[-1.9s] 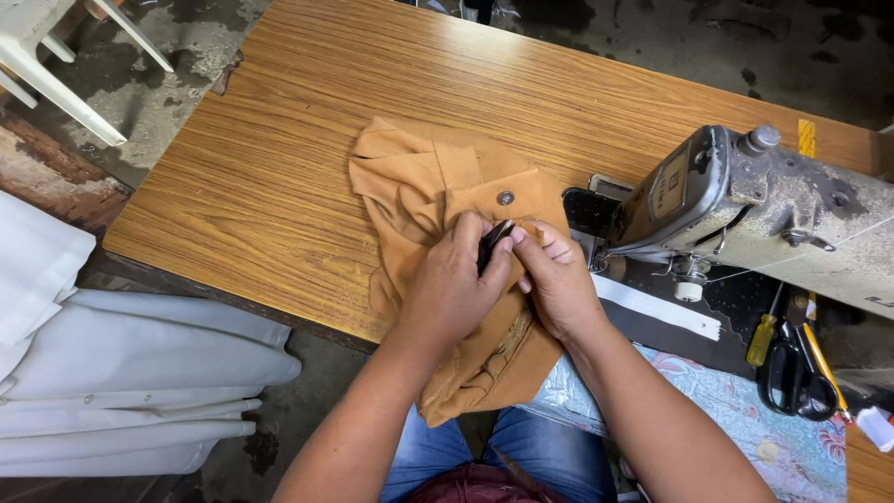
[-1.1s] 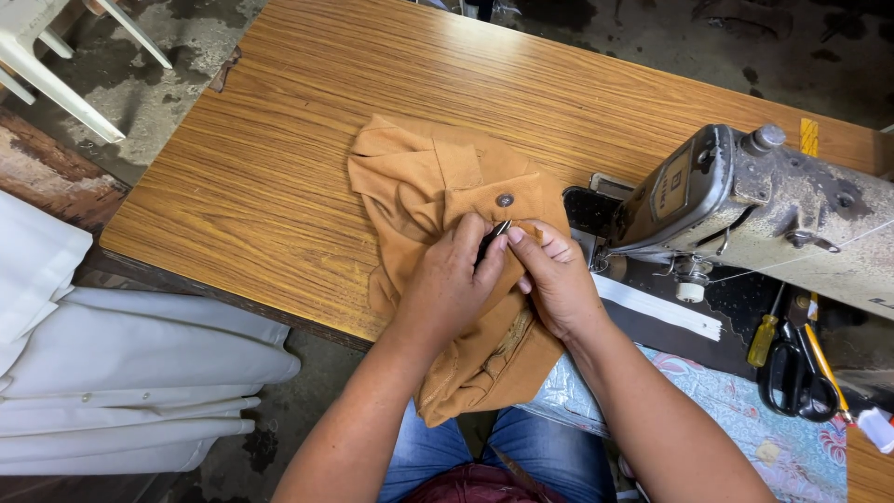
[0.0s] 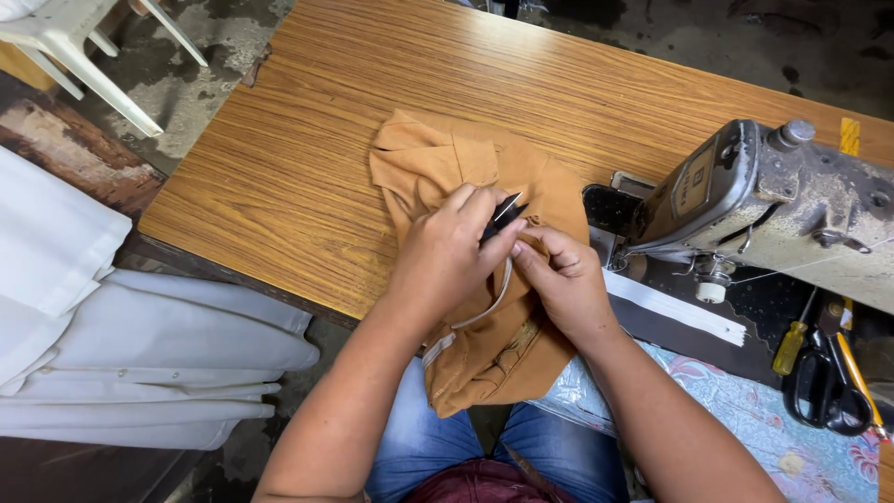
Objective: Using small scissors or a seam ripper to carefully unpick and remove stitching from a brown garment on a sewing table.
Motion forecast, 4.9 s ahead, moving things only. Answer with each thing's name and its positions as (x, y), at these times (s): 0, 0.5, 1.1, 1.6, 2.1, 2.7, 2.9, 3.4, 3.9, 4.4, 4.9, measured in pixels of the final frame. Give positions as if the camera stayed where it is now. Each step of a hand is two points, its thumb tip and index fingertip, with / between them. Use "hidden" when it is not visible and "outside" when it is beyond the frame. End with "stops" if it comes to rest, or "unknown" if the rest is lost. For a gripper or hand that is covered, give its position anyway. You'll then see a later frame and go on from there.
brown garment: (486, 245) (488, 246) (486, 257) (479, 265) (480, 252) (487, 269) (486, 268) (486, 250) (483, 248) (480, 247) (462, 252)
black thread snips: (503, 215) (465, 195) (425, 251) (431, 350) (375, 257) (482, 241) (462, 238) (486, 251) (488, 254) (502, 270) (488, 249)
left hand: (518, 230)/(504, 201) (475, 204)/(484, 190) (452, 246)/(453, 226) (453, 353)/(441, 335) (384, 262)/(379, 237) (497, 235)/(491, 232) (484, 231)/(491, 235) (505, 245)/(501, 244) (510, 242)/(509, 244) (514, 253)/(518, 243) (515, 239)/(515, 201)
right hand: (504, 242)/(500, 237) (512, 244)/(509, 236) (537, 218)/(536, 216) (537, 219)/(533, 203) (532, 214)/(527, 206) (519, 224)/(514, 252) (512, 228)/(512, 253) (525, 222)/(520, 224) (540, 214)/(524, 206) (540, 212)/(529, 223) (518, 233)/(512, 223)

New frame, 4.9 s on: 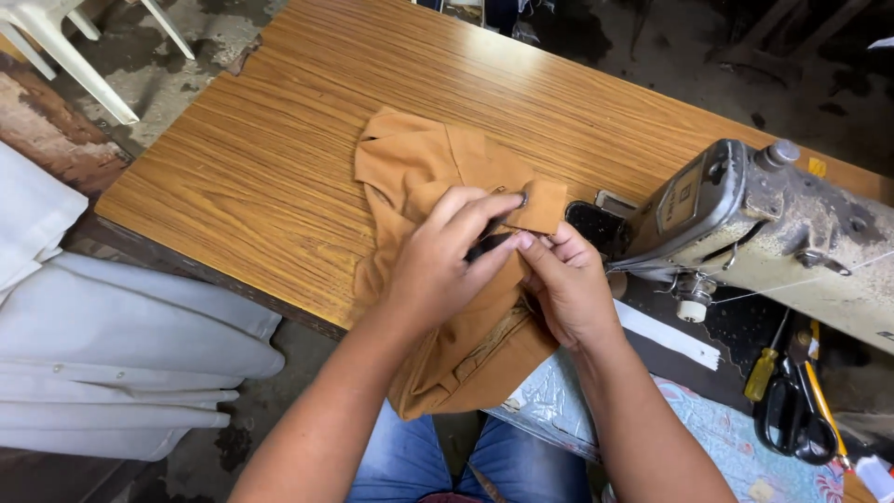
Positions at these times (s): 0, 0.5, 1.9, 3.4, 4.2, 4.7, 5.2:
brown garment: (458, 249) (468, 257) (463, 238) (485, 243) (481, 240) (485, 233) (477, 205)
black thread snips: (487, 245) (486, 188) (482, 277) (454, 268) (459, 307) (448, 282) (434, 259)
left hand: (515, 237)/(519, 196) (499, 196)/(494, 191) (520, 287)/(493, 243) (480, 257)/(473, 258) (466, 314)/(467, 277) (440, 267)/(457, 248) (423, 215)/(446, 204)
right hand: (515, 235)/(509, 224) (519, 240)/(519, 234) (516, 235)/(515, 237) (487, 267)/(484, 241) (510, 242)/(510, 218) (511, 239)/(505, 222) (485, 233)/(486, 218)

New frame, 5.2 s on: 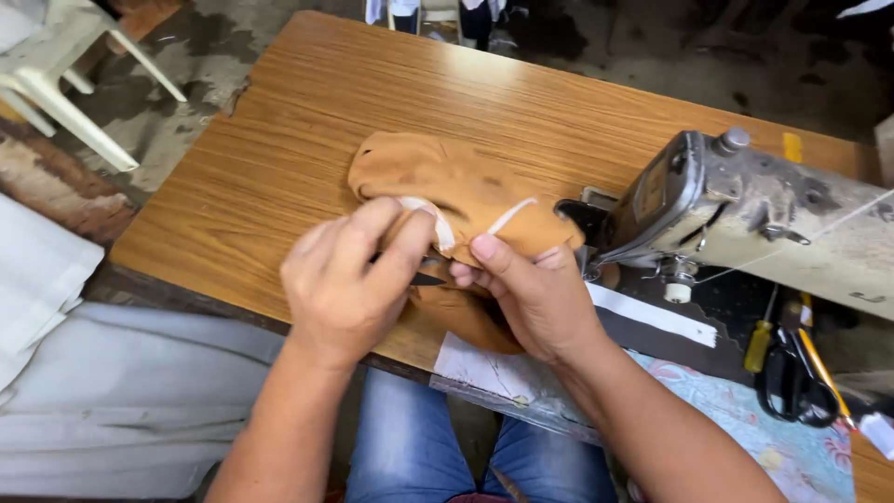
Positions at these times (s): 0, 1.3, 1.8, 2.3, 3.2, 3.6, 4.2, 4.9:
brown garment: (461, 217) (460, 224) (452, 224) (452, 225) (450, 226) (446, 227) (445, 224) (456, 223)
black thread snips: (426, 271) (459, 255) (441, 251) (436, 252) (432, 259) (433, 260) (427, 255) (419, 249)
left hand: (411, 231)/(432, 220) (478, 258)/(465, 244) (461, 246)/(444, 242) (455, 244)/(441, 238) (451, 254)/(438, 246) (449, 255)/(438, 246) (418, 247)/(433, 231) (441, 233)/(438, 223)
right hand: (472, 241)/(473, 227) (474, 215)/(472, 208) (468, 220)/(467, 214) (464, 224)/(465, 214) (450, 234)/(454, 209) (450, 234)/(452, 213) (464, 232)/(464, 228) (455, 236)/(459, 234)

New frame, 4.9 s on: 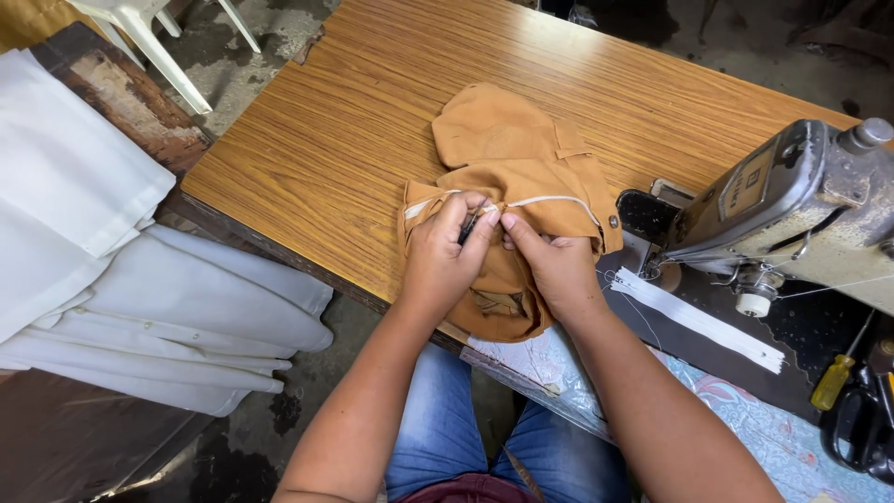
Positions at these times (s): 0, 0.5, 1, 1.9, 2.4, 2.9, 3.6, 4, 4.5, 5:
brown garment: (510, 203) (511, 200) (508, 196) (501, 191) (500, 190) (507, 189) (500, 190) stops
black thread snips: (468, 225) (465, 210) (465, 219) (461, 205) (469, 232) (496, 214) (487, 220) stops
left hand: (493, 211)/(491, 201) (492, 200)/(489, 190) (492, 208)/(487, 196) (486, 200)/(482, 182) (502, 220)/(508, 201) (509, 219)/(491, 216) (503, 219)/(486, 219) (500, 221)/(487, 218) (496, 218)/(485, 217) (500, 219)/(484, 229)
right hand: (506, 217)/(510, 215) (506, 227)/(508, 234) (511, 211)/(511, 217) (506, 204)/(509, 204) (510, 202)/(510, 200) (510, 198)/(506, 195) (510, 199)/(508, 203) (513, 196)/(506, 207) (514, 192)/(502, 216) (512, 192)/(501, 213)

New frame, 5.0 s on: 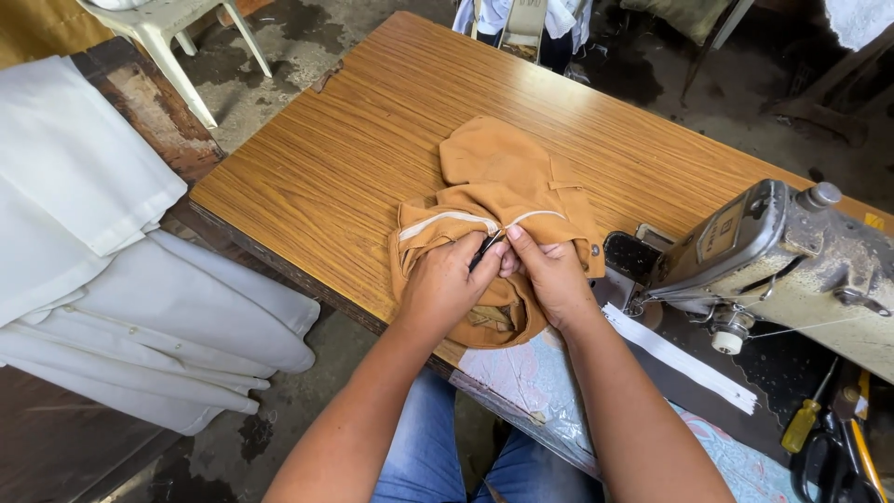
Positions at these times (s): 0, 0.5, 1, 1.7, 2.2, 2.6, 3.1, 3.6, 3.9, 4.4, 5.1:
black thread snips: (485, 247) (485, 245) (484, 246) (482, 247) (481, 250) (480, 250) (480, 265) (486, 245) (475, 228) (471, 242) (478, 264)
left hand: (499, 250)/(483, 259) (494, 245)/(487, 251) (494, 245)/(487, 247) (495, 247)/(485, 250) (494, 251)/(484, 253) (494, 248)/(481, 255) (497, 264)/(497, 244) (493, 252)/(483, 238) (491, 240)/(486, 227) (486, 248)/(487, 229) (486, 262)/(490, 240)
right hand: (511, 227)/(499, 245) (511, 227)/(501, 241) (511, 229)/(505, 238) (511, 232)/(505, 237) (508, 231)/(500, 244) (505, 232)/(498, 245) (511, 232)/(505, 242) (502, 239)/(500, 235) (504, 248)/(507, 265) (504, 241)/(503, 247) (496, 247)/(496, 230)

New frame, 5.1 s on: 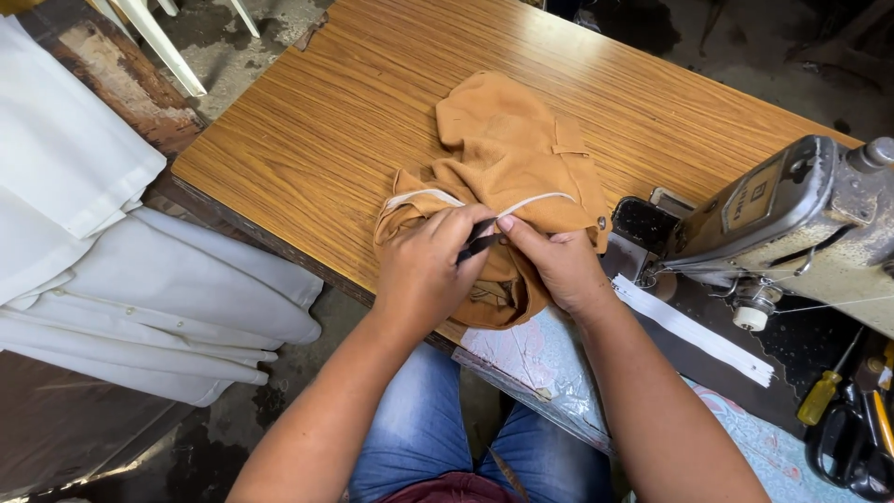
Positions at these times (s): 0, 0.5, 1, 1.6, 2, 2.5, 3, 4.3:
black thread snips: (478, 240) (481, 221) (474, 227) (468, 222) (456, 215) (488, 236) (480, 228) (478, 230)
left hand: (487, 238)/(490, 213) (487, 233)/(484, 203) (484, 239)/(485, 228) (476, 236)/(479, 226) (480, 225)/(484, 220) (493, 246)/(484, 237) (490, 233)/(475, 231) (486, 233)/(474, 235)
right hand: (497, 221)/(497, 201) (498, 215)/(493, 197) (500, 232)/(499, 240) (475, 234)/(476, 227) (483, 226)/(482, 217) (492, 213)/(492, 200) (489, 215)/(489, 194) (500, 218)/(499, 206)

